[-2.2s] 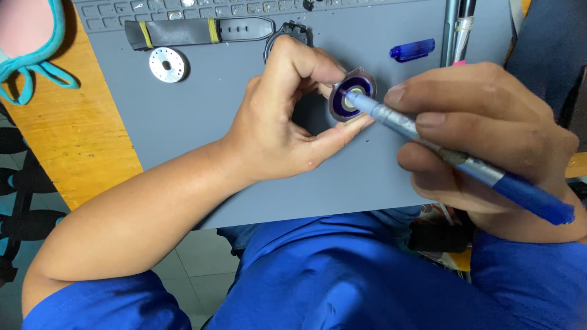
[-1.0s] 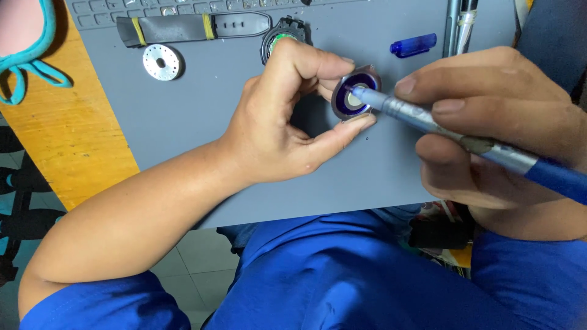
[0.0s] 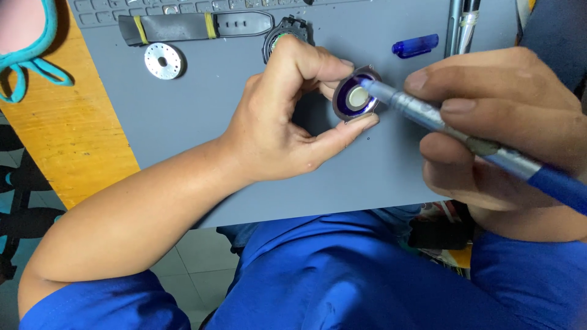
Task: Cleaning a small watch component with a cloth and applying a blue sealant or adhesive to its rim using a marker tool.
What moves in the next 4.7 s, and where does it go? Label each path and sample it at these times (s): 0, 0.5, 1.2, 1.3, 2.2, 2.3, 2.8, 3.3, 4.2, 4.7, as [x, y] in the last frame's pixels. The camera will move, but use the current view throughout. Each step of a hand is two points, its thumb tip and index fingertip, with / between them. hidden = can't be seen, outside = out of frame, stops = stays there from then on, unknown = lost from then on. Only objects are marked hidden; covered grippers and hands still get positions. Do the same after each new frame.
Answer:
round metal watch case back with blue ring: [357, 95] [360, 88] [363, 92] [363, 92] [365, 87] [365, 88] [365, 105] [366, 104] [372, 107] [375, 105]
blue and silver marker pen: [472, 144] [473, 148] [571, 123] [570, 125] [535, 137] [544, 142] outside [496, 160] [482, 167] [481, 162]
left hand: [368, 122]/[338, 71] [364, 118]/[344, 60] [369, 126]/[347, 58] [370, 128]/[346, 60] [367, 122]/[360, 47] [366, 123]/[361, 49] [367, 146]/[357, 66] [367, 146]/[355, 66] [371, 144]/[367, 71] [372, 141]/[371, 72]
right hand: [425, 148]/[448, 119] [423, 158]/[437, 125] [548, 137]/[533, 93] [545, 143]/[532, 95] [496, 155]/[504, 110] [495, 160]/[505, 124] [552, 106]/[551, 65] [428, 158]/[454, 126] [413, 162]/[442, 135] [416, 159]/[440, 129]

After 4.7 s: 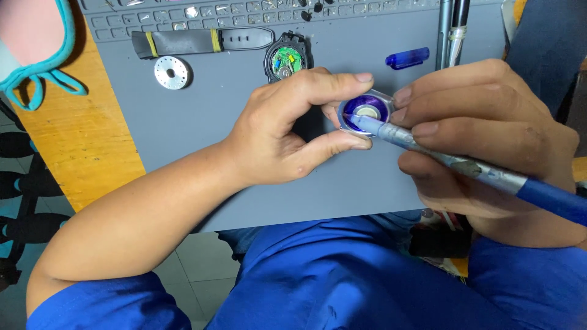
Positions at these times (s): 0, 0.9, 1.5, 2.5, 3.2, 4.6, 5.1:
blue and silver marker pen: [460, 164] [456, 162] [458, 161] [456, 159] [455, 164] [450, 150] [443, 150]
left hand: [364, 146]/[361, 82] [364, 149]/[360, 84] [362, 149]/[357, 81] [365, 149]/[350, 83] [366, 152]/[350, 83] [370, 151]/[345, 89] [373, 148]/[339, 92]
right hand: [402, 162]/[423, 134] [401, 160]/[418, 133] [400, 153]/[421, 132] [398, 160]/[418, 131] [397, 167]/[412, 133] [397, 150]/[416, 121] [387, 146]/[409, 119]

